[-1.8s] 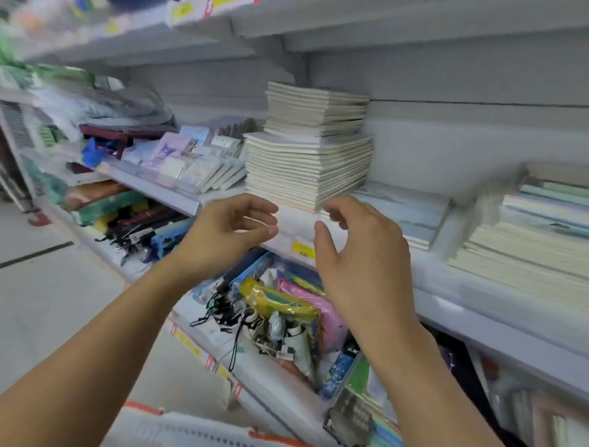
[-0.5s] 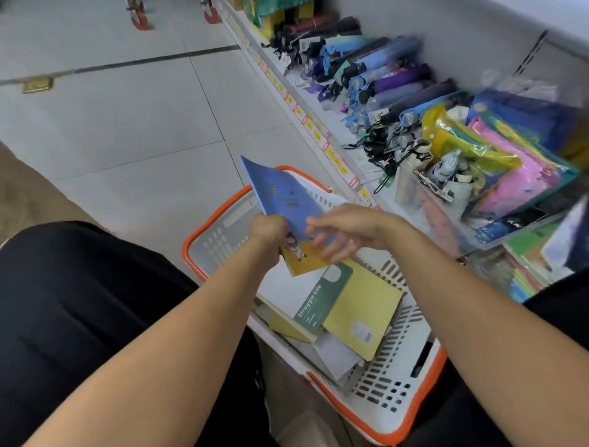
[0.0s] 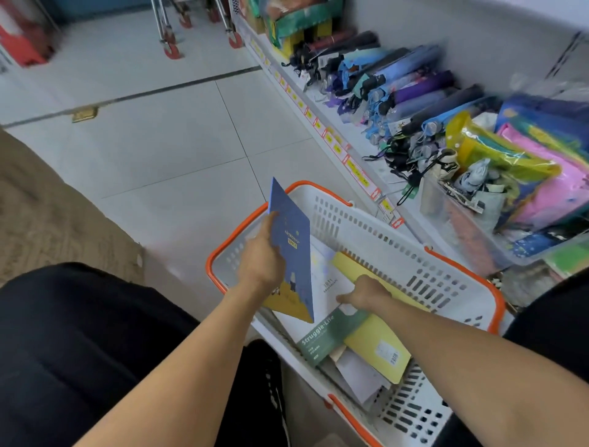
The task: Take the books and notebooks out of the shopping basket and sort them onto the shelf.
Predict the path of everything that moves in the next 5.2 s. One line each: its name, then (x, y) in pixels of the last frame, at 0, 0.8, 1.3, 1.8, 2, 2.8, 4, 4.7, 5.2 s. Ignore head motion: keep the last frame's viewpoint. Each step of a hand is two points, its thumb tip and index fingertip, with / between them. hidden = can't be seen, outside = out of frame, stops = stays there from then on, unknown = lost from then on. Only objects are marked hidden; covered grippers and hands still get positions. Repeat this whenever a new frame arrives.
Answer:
blue and yellow cartoon notebook: (291, 253) (355, 205) outside hidden hidden hidden hidden hidden hidden
white and green DREAM notebook: (324, 300) (384, 99) outside outside outside outside stops
yellow notebook: (379, 336) (379, 336) hidden hidden hidden hidden (351, 258) (279, 223) (274, 226)
watercolor landscape notebook: hidden (302, 267) (302, 267) (302, 267) (302, 267) (302, 267) (302, 267) (325, 290) (325, 287)
left hand: (270, 249)/(275, 209) (325, 104)/(345, 114) outside outside outside outside (351, 216)/(358, 237) (268, 211)/(272, 218) (261, 217)/(266, 220)
right hand: (333, 298)/(356, 295) (448, 124)/(435, 133) outside outside outside outside (343, 251)/(357, 256) (353, 297)/(365, 297) (365, 286)/(372, 289)

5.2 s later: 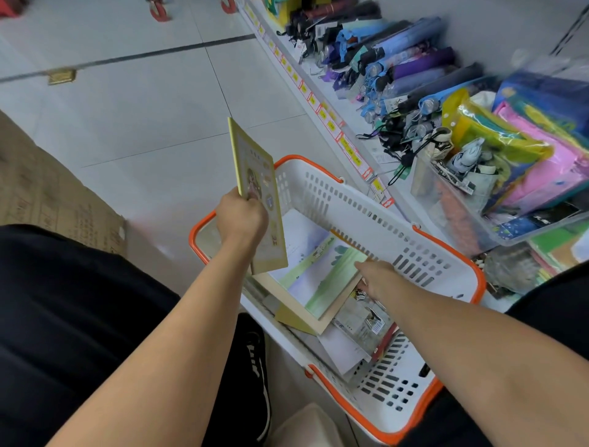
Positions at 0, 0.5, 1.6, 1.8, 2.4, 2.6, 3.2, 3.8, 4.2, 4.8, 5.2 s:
yellow notebook: (260, 195) (252, 188) outside outside hidden hidden hidden hidden hidden hidden hidden
watercolor landscape notebook: (311, 264) (328, 272) outside outside outside outside outside stops
beige notebook: (294, 306) (294, 306) (294, 306) (294, 306) (294, 306) (294, 306) (294, 306) (297, 270) (297, 268) (273, 214) (273, 212)
Passcare illustrated notebook: (364, 321) (364, 321) (364, 321) (364, 321) (364, 321) (364, 321) (364, 321) (364, 321) (364, 321) (353, 285) (345, 271)
left hand: (246, 187)/(252, 191) (240, 182)/(245, 183) outside outside outside outside outside (290, 283)/(281, 283) (290, 277)/(278, 283) (262, 227)/(266, 211) (254, 223)/(261, 205)
right hand: (351, 264)/(359, 268) (364, 260)/(372, 270) outside outside outside outside outside (337, 289)/(347, 256) (340, 271)/(337, 267) (337, 329)/(346, 272) (345, 286)/(353, 291)

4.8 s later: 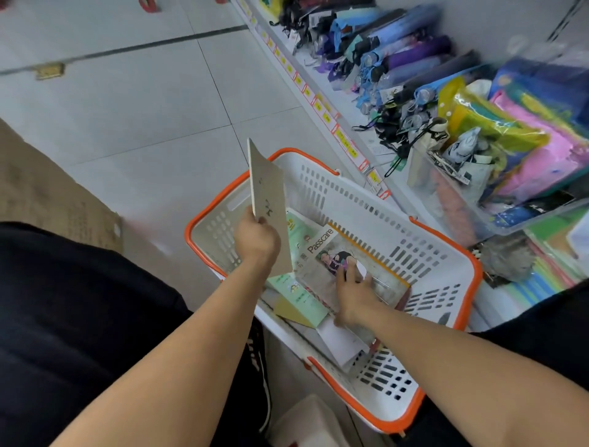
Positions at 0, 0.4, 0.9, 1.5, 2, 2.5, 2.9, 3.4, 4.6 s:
beige notebook: (269, 207) (269, 205) (254, 206) (261, 185) hidden hidden hidden hidden hidden
Passcare illustrated notebook: (350, 277) (340, 261) (339, 221) (334, 172) outside hidden outside outside hidden
left hand: (258, 221)/(262, 205) (250, 217)/(257, 198) (247, 215)/(254, 195) (279, 159)/(298, 175) outside outside outside outside (300, 255)/(298, 256)
right hand: (336, 321)/(344, 265) (343, 278)/(351, 283) (358, 201)/(360, 205) (356, 160)/(362, 156) outside unknown

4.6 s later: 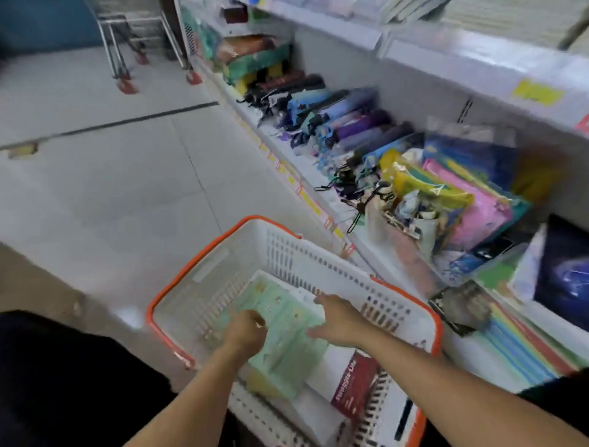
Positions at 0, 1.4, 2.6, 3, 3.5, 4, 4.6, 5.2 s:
light green patterned notebook: (276, 332) (272, 318) (244, 281) (278, 66) outside outside hidden hidden
white and red DREAM notebook: (341, 369) (324, 352) (336, 207) outside outside outside outside outside
left hand: (267, 326)/(266, 325) (244, 324)/(253, 286) (223, 277)/(233, 250) (309, 43)/outside outside outside outside (280, 338)/(267, 344)
right hand: (304, 331)/(317, 301) (323, 374)/(362, 326) (370, 188)/(364, 194) (470, 67)/(466, 35) outside outside outside (321, 359)/(333, 353)

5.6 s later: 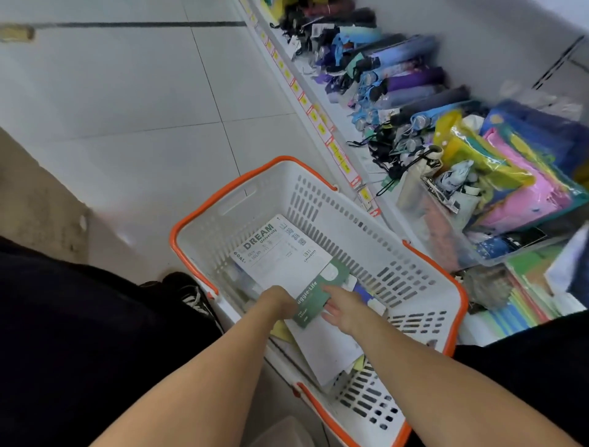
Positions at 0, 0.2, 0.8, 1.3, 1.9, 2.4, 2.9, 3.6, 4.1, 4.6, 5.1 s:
white and green DREAM notebook: (290, 267) (288, 263) (304, 264) (320, 260) hidden hidden outside hidden hidden hidden hidden
pale lilac floral notebook: (327, 348) (327, 348) (323, 331) (400, 280) outside outside outside outside stops
white mountain-print notebook: hidden hidden hidden (325, 285) (325, 285) (325, 285) (325, 285) (325, 285) (306, 288) (297, 279) (271, 245)
blue astronaut notebook: (365, 296) (365, 296) (365, 296) (365, 296) (365, 296) (365, 296) (365, 296) (365, 296) (365, 296) (365, 296) (323, 312)
left hand: (288, 306)/(285, 308) (300, 283)/(279, 287) (281, 282)/(283, 266) (317, 239)/(315, 257) outside outside outside (425, 143)/(419, 150) (300, 289)/(282, 297) (287, 283)/(271, 285) (257, 255)/(259, 242)
right hand: (317, 288)/(321, 293) (316, 276)/(312, 279) (332, 312)/(359, 308) (390, 215)/(385, 205) outside outside outside (564, 23)/(555, 60) (319, 314)/(347, 269) (325, 310)/(336, 299) (331, 323)/(360, 298)

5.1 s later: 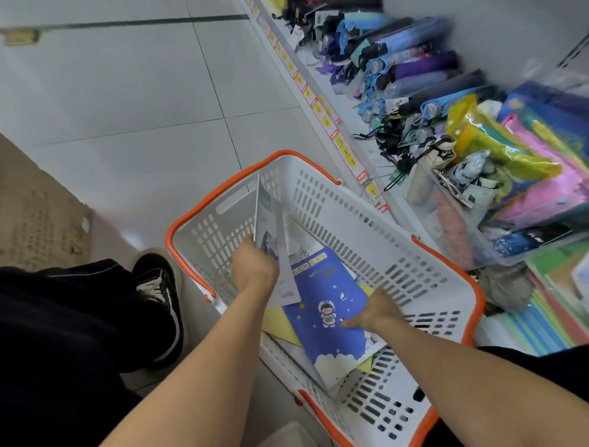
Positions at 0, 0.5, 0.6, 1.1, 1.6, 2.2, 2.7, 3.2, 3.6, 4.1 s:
white mountain-print notebook: (273, 244) (279, 237) (297, 219) (512, 37) hidden outside outside outside hidden hidden
blue astronaut notebook: (329, 313) (404, 217) (406, 182) outside outside hidden hidden hidden hidden hidden
white mountain-print notebook: (299, 247) (299, 247) (299, 247) (299, 247) (299, 247) (299, 247) (299, 247) (299, 247) (299, 247) (296, 271)
left hand: (258, 256)/(260, 241) (287, 231)/(276, 218) (291, 214)/(272, 178) outside outside unknown
right hand: (338, 325)/(369, 299) (441, 197)/(428, 208) (464, 165)/(436, 177) outside unknown

